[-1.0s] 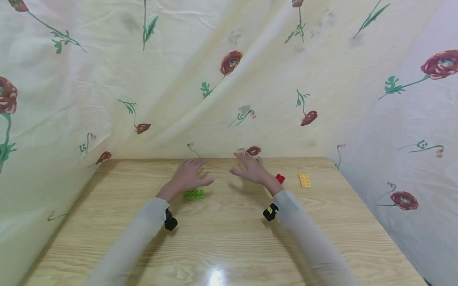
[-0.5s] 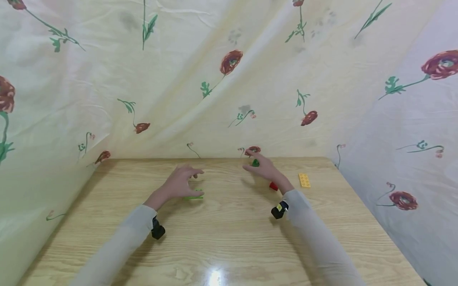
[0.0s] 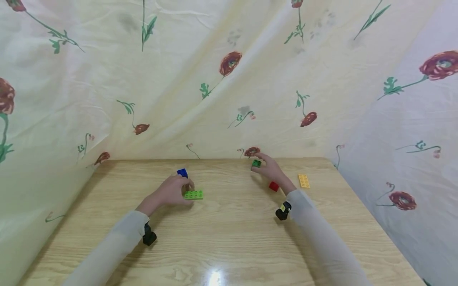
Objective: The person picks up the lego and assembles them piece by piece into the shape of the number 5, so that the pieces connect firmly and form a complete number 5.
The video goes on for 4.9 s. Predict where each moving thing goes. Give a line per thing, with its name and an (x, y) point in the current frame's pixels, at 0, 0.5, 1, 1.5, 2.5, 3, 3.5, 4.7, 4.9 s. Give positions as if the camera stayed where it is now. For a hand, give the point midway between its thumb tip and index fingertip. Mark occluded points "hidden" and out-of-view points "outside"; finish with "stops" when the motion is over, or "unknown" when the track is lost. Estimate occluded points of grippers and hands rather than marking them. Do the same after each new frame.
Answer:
lime green flat lego plate: (194, 195) (194, 194) (202, 192) (215, 189) (221, 188) stops
dark green square lego brick: (256, 164) (256, 165) (255, 165) (255, 165) (251, 167) (241, 168) (230, 172) (226, 181) (226, 181)
left hand: (200, 196) (198, 197) (206, 194) (220, 191) (225, 190) stops
right hand: (261, 161) (264, 162) (264, 163) (263, 163) (258, 164) (249, 166) (238, 170) (234, 178) (233, 179)

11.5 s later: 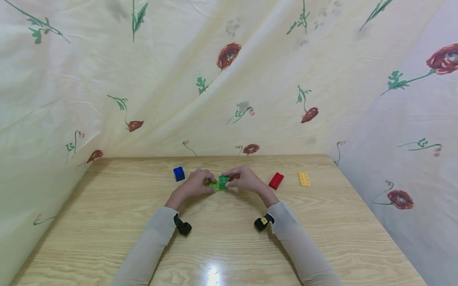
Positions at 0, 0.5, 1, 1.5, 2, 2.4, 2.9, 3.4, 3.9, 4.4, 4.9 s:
right hand: (231, 180) (231, 180) (231, 180) (231, 180) (238, 172) (262, 164) (294, 167) (311, 178) (312, 181) stops

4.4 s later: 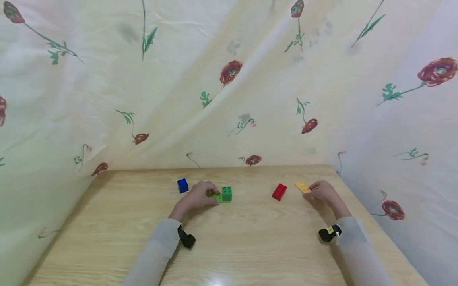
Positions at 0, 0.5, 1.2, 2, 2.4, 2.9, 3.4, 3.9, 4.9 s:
yellow flat lego plate: (303, 188) (303, 188) (272, 165) (239, 166) (230, 174) (226, 180) (224, 182) (223, 185) (222, 187)
right hand: (315, 194) (315, 193) (281, 169) (248, 170) (241, 176) (238, 181) (235, 183) stops

